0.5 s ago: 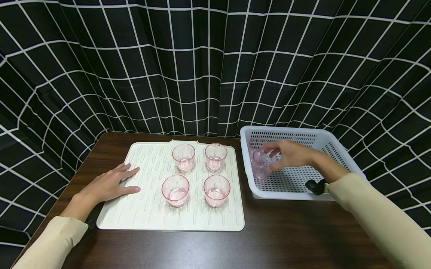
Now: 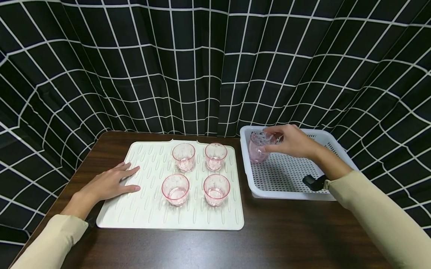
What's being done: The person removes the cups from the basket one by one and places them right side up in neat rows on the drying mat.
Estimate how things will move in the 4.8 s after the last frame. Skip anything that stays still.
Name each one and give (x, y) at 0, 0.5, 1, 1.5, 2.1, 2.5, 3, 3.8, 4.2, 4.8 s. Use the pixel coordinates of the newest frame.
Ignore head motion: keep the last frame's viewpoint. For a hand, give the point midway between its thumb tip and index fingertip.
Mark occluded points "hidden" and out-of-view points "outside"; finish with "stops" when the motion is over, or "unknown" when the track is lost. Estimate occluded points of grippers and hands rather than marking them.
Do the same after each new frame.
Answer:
clear pink cup: (263, 144) (253, 132) (217, 131) (176, 146) (145, 169) (142, 184) (143, 188) stops
right hand: (267, 141) (257, 127) (221, 127) (179, 143) (148, 166) (144, 181) (146, 185) (186, 139) (233, 130) (260, 140)

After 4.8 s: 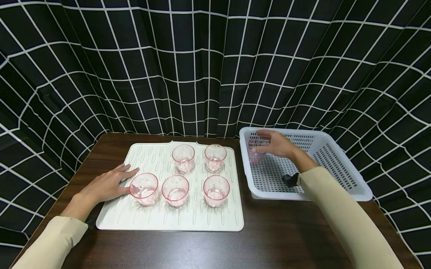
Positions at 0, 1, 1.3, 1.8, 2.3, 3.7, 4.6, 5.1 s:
clear pink cup: (257, 150) (261, 139) (260, 129) (240, 124) (205, 124) (153, 148) (154, 158) (156, 158)
right hand: (259, 141) (265, 131) (264, 120) (244, 114) (209, 116) (156, 145) (157, 154) (166, 138)

